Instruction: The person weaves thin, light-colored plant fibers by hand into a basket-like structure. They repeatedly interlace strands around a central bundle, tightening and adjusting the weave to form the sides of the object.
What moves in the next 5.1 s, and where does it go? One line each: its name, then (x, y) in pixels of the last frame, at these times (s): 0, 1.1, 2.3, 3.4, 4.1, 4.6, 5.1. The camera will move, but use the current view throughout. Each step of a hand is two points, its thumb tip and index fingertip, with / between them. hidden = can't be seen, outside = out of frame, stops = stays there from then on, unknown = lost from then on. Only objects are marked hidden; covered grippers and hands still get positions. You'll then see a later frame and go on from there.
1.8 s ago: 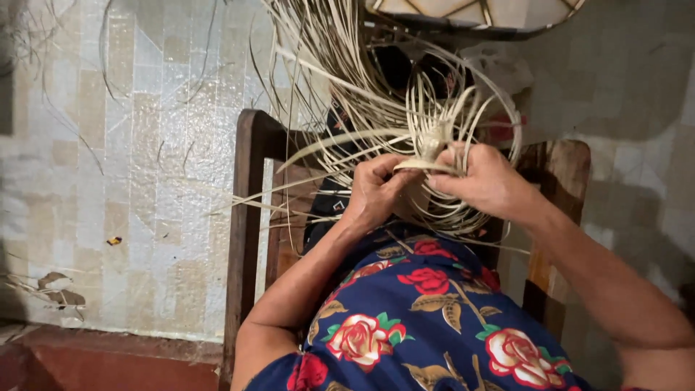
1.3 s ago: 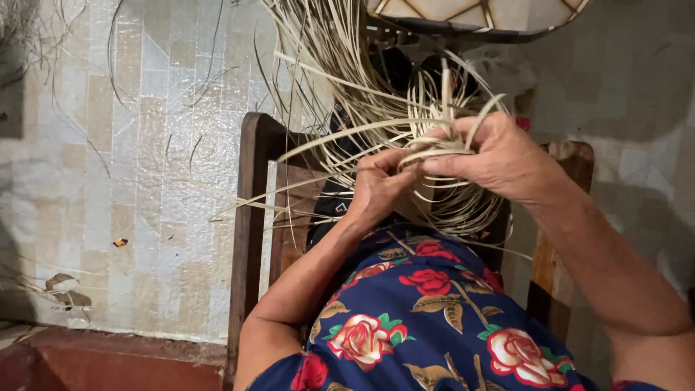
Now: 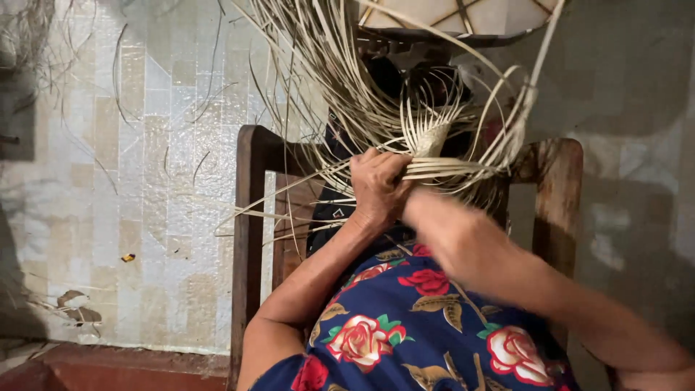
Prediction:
partly woven plant-fiber basket with long loose strands: (426, 147) (414, 153) (421, 153) (420, 152) (416, 178) (407, 222) (401, 215)
left hand: (408, 175)/(408, 162) (380, 173)/(374, 167) (395, 180)/(392, 181) (397, 183)/(393, 191) (368, 209)/(371, 215) (399, 169)/(373, 145) (403, 140)/(381, 129)
right hand: (422, 239)/(410, 220) (421, 199)/(429, 210) (400, 202)/(402, 205) unknown

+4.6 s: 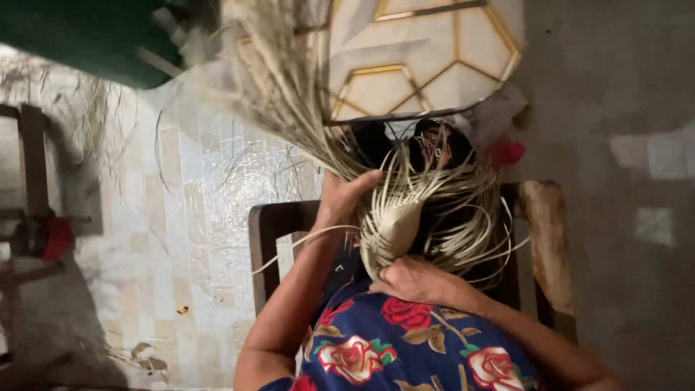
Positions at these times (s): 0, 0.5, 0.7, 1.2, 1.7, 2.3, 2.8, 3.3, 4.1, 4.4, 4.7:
partly woven plant-fiber basket with long loose strands: (395, 225) (391, 218) (388, 198) (403, 180) (402, 181) (420, 175) (413, 176) (421, 173) (427, 166) (407, 171) (414, 172)
left hand: (387, 175)/(366, 153) (391, 149)/(373, 138) (384, 117)/(367, 111) (351, 22)/outside (360, 197)/(359, 179) (405, 197)/(408, 173) (346, 59)/(345, 69) (336, 157)/(323, 144) (417, 182)/(409, 183) (398, 186)/(389, 188) (406, 193)/(393, 198)
right hand: (375, 289)/(393, 286) (372, 280)/(389, 281) (377, 247)/(386, 250) (384, 230)/(396, 231) (389, 233)/(406, 239) (396, 228)/(416, 240) (405, 229)/(432, 239) (408, 223)/(430, 238) (400, 228)/(419, 237) (446, 153)/(448, 143) (423, 104)/(440, 73)

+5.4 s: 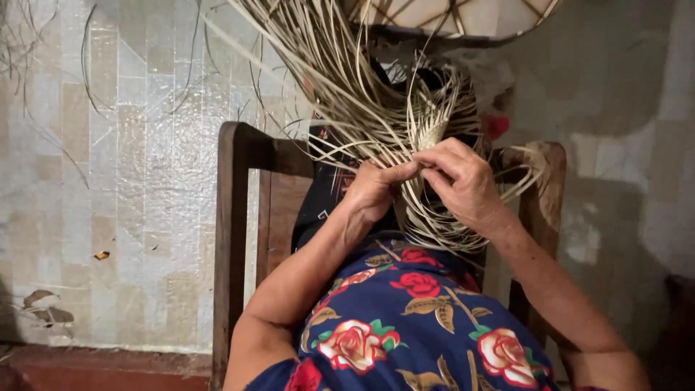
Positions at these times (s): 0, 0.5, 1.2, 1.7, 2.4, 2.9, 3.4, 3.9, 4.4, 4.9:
partly woven plant-fiber basket with long loose strands: (426, 141) (426, 134) (442, 142) (433, 125) (433, 147) (434, 149) (427, 149) (422, 154) (415, 135) (417, 127)
left hand: (426, 161)/(418, 157) (429, 153)/(419, 145) (433, 166)/(423, 168) (426, 175)/(421, 177) (395, 164)/(387, 155) (411, 175)/(390, 165) (400, 169)/(390, 168) (394, 177)/(393, 176) (391, 179)/(392, 181) (395, 166)/(392, 166)
right hand: (421, 169)/(412, 153) (428, 153)/(419, 139) (354, 262)/(339, 250) (372, 170)/(376, 137) (438, 158)/(448, 180) (414, 189)/(422, 199) (407, 188)/(416, 201) (405, 187)/(412, 195) (390, 170)/(390, 167) (390, 159)/(396, 161)

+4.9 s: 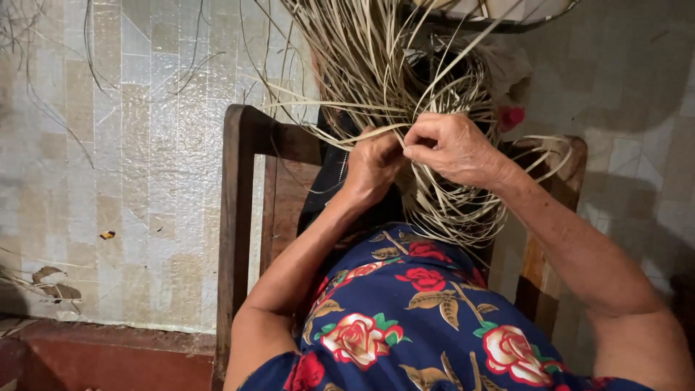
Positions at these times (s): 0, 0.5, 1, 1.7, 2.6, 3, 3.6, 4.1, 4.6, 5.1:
partly woven plant-fiber basket with long loose strands: (432, 114) (445, 137) (447, 147) (449, 145) (449, 142) (445, 143) (445, 136) (446, 140) (445, 147) (443, 134)
left hand: (406, 155)/(403, 154) (417, 162)/(417, 167) (420, 165)/(417, 168) (428, 175)/(424, 167) (423, 166)/(420, 170) (421, 167)/(417, 169) (426, 171)/(419, 172) (418, 164)/(419, 167) (431, 168)/(425, 171) (429, 171)/(424, 175)
right hand: (402, 148)/(409, 150) (413, 192)/(417, 186) (418, 216)/(432, 215) (440, 183)/(433, 179) (430, 194)/(440, 192) (436, 182)/(438, 179) (447, 159)/(444, 150) (425, 195)/(431, 188) (435, 186)/(440, 180) (436, 166)/(437, 151)

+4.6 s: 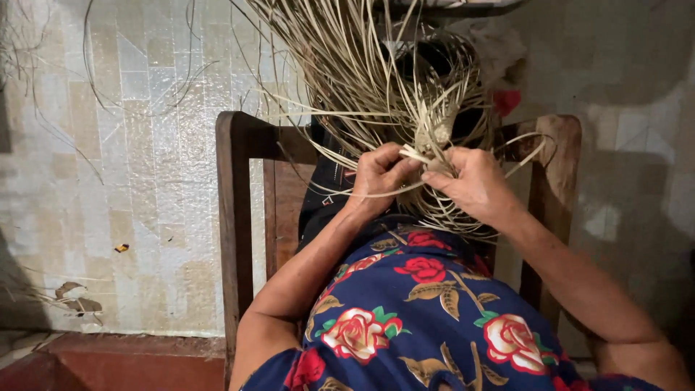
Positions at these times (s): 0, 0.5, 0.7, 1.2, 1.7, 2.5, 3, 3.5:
partly woven plant-fiber basket with long loose strands: (432, 138) (427, 126) (429, 124) (425, 136) stops
left hand: (420, 160)/(415, 164) (418, 164)/(413, 168) (421, 167)/(417, 163) (418, 154)/(413, 165) (418, 157)/(416, 153) (408, 153)/(407, 160) (421, 158)/(411, 165) (423, 162)/(415, 163)
right hand: (426, 178)/(430, 172) (422, 158)/(422, 143) (419, 163)/(427, 152) (431, 181)/(431, 173) (431, 163)/(436, 175) (417, 177)/(442, 177) (432, 172)/(438, 168) (423, 146)/(429, 144)

